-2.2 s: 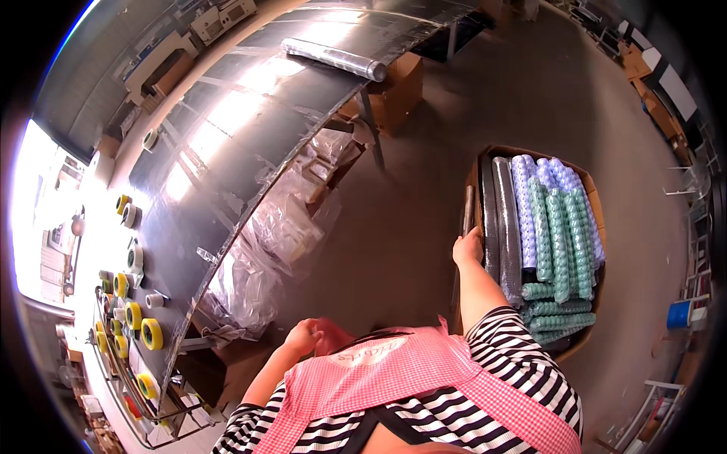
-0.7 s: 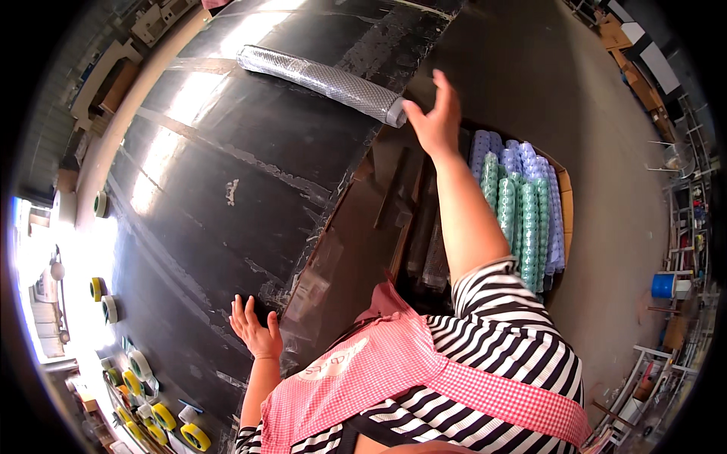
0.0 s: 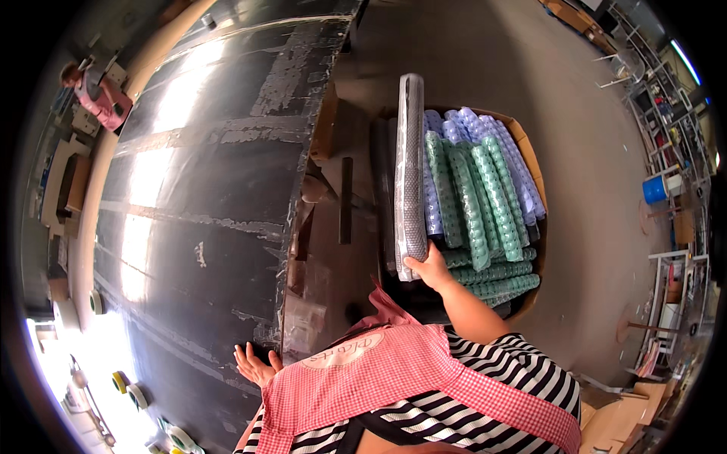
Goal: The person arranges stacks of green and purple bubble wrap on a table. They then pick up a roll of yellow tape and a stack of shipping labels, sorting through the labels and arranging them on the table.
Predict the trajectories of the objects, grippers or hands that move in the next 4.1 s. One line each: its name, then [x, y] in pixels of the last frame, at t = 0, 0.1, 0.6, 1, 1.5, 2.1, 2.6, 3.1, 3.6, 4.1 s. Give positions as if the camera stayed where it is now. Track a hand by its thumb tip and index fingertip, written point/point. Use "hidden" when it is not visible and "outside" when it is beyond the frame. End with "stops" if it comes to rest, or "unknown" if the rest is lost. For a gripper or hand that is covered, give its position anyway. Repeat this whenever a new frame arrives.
gray wrapped mat roll: [410, 176] [403, 190] [380, 186] [381, 179] stops
bunch of green bubble rolls: [475, 199] [475, 199] [475, 199] [475, 199] [469, 207] [482, 214] [519, 262] [508, 269] [491, 272] [491, 272]
bunch of green bubble rolls: hidden hidden hidden hidden hidden [499, 192] [499, 192] [499, 192] [482, 190] [500, 173]
left hand: [272, 351]/[247, 344] [269, 352]/[243, 346] [268, 350]/[243, 340] [334, 313]/[338, 303] [452, 210]/[424, 197] [462, 199]/[444, 194] [499, 267]/[505, 229] [485, 253]/[482, 231] [476, 205]/[433, 192] [485, 183]/[472, 176]
right hand: [407, 259]/[418, 241] [402, 259]/[419, 248] [377, 262]/[399, 249] [487, 231]/[505, 221] [488, 217]/[502, 196] [491, 233]/[497, 208] [477, 292]/[487, 288] [499, 297]/[496, 312] [484, 219]/[504, 210] [500, 213]/[491, 195]

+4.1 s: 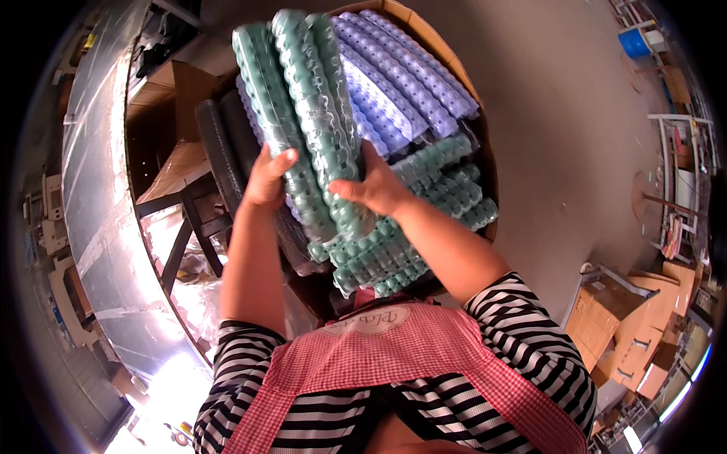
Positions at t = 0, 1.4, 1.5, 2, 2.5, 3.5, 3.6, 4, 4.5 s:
bunch of green bubble rolls: [304, 127] [358, 200] stops
bunch of purple bubble rolls: hidden [291, 118] [291, 120] [293, 111] [144, 176] [173, 367] [172, 367] [169, 374] [169, 374]
left hand: [292, 153]/[304, 130] [288, 141]/[277, 137] [288, 135]/[284, 131] [296, 131]/[287, 125] [215, 235]/[184, 176] [188, 378]/[186, 388] [185, 380]/[180, 389] [188, 255]/[183, 238] [340, 129]/[304, 133]
right hand: [334, 190]/[344, 141] [334, 149]/[354, 92] [335, 147]/[354, 92] [328, 144]/[342, 93] [244, 180]/[226, 87] [174, 366]/[155, 339] [178, 354]/[162, 334] [388, 126]/[403, 105] [380, 112]/[390, 77]

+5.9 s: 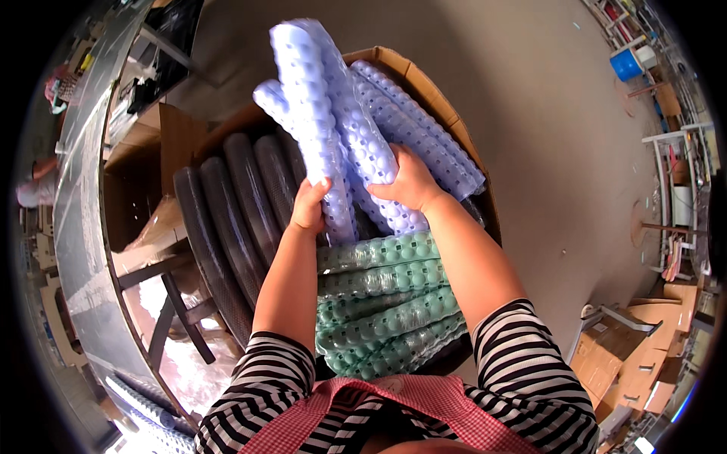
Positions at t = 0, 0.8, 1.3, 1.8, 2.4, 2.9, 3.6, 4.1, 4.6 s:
bunch of green bubble rolls: [381, 267] [381, 267] [381, 267] [381, 267] [381, 267] [381, 225] [369, 239] stops
pair of purple bubble rolls: [318, 148] [105, 434] [130, 392] [137, 397] stops
pair of purple bubble rolls: [369, 148] [68, 370] [108, 339] [113, 344] stops
purple bubble roll: [415, 136] [415, 136] [415, 136] [381, 118] [388, 116] [408, 129] [354, 155] [120, 428] outside
purple bubble roll: [429, 123] [429, 123] [429, 123] [429, 123] [429, 123] [429, 123] [391, 146] [76, 342] [97, 312]
left hand: [322, 180]/[336, 165] [105, 421]/[106, 397] [127, 366]/[117, 364] [128, 371]/[119, 369] [314, 255]/[304, 186] [358, 250]/[345, 207] [394, 205]/[389, 184] outside/[154, 450] outside
right hand: [369, 189]/[378, 151] [105, 405]/[81, 365] [130, 353]/[113, 328] [422, 192]/[430, 169] [433, 179]/[451, 126] [450, 165]/[448, 140] [427, 224]/[420, 171] [170, 425]/[124, 344] [125, 314]/[98, 296]

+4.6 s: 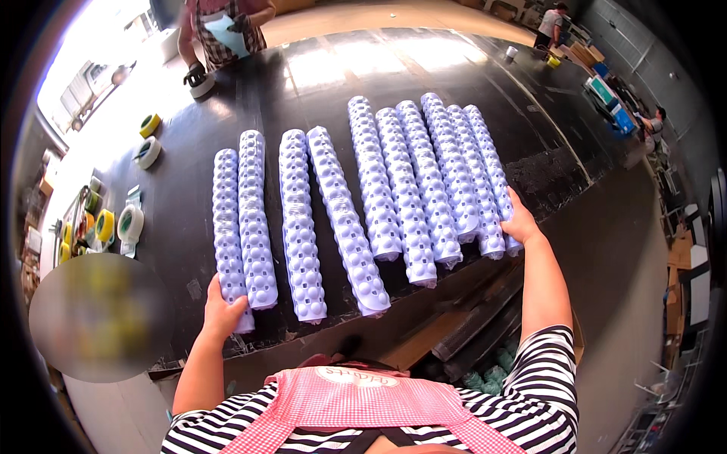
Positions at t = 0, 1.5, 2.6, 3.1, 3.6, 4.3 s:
large cardboard box of rolls: [488, 340] [488, 340] [501, 355] [507, 346] [526, 350] [526, 350]
bunch of purple bubble rolls: [318, 216] [315, 208] [315, 197] stops
purple bubble roll: [229, 233] [244, 223] [242, 230] [242, 230] [242, 230] [234, 231]
purple bubble roll: [493, 170] [469, 145] [469, 145] [469, 145] [469, 145] [457, 136]
left hand: [244, 298]/[221, 273] [317, 318]/[303, 285] [380, 336]/[390, 330] [385, 340]/[389, 336] [289, 315]/[262, 289] [290, 293]/[267, 273]
right hand: [501, 223]/[510, 186] [343, 287]/[365, 224] [457, 298]/[489, 293] [470, 305]/[487, 288] [504, 228]/[530, 217] [495, 180]/[508, 183]

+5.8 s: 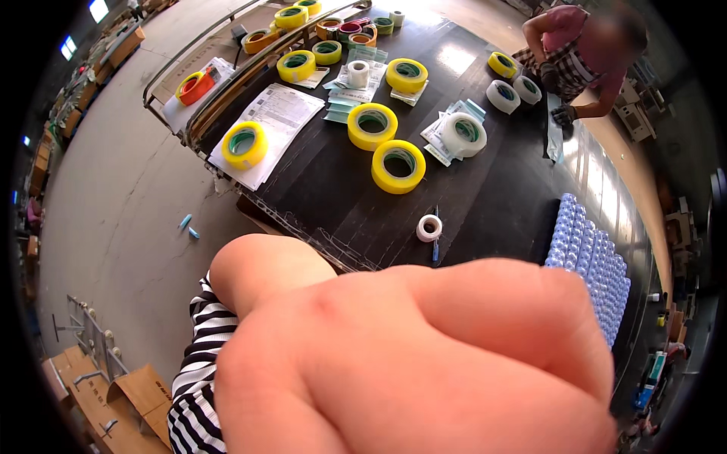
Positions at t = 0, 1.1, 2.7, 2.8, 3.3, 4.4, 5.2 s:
pair of yellow tape rolls: [385, 146] [385, 146] [416, 65] [421, 58] [430, 54] hidden [424, 60]
small white tape roll: [429, 228] [429, 228] [429, 228] [429, 228] [429, 228] [424, 247] [395, 121]
blue pen: [436, 244] [436, 244] [436, 244] [436, 244] [436, 244] [443, 232] [403, 146]
left hand: [400, 440]/[472, 439] [292, 83]/[288, 85] [418, 70]/[428, 61] [421, 61]/[429, 53] [435, 53]/[429, 48] [414, 251]/[440, 235] [391, 121]/[389, 122]
right hand: [473, 313]/[484, 297] [458, 301]/[479, 289] [428, 265]/[448, 247] [428, 265]/[447, 247] [425, 267]/[444, 251] [434, 255]/[448, 238] [396, 165]/[401, 155]

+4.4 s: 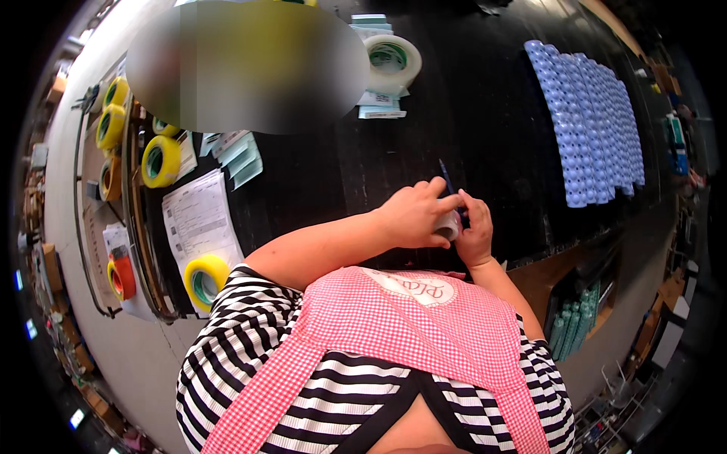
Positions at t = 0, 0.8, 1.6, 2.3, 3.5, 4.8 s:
small white tape roll: [448, 225] [300, 112] [296, 122] stops
blue pen: [451, 188] [337, 134] [341, 143] stops
left hand: [442, 238]/[454, 202] [298, 116]/[296, 116] [198, 260]/[189, 249] [209, 217]/[204, 208] [391, 105]/[380, 89] [235, 285]/[214, 274]
right hand: [457, 214]/[461, 193] [348, 161]/[343, 146] [418, 141]/[415, 129] [396, 89]/[386, 63] [407, 79]/[389, 59] [384, 92]/[379, 64]

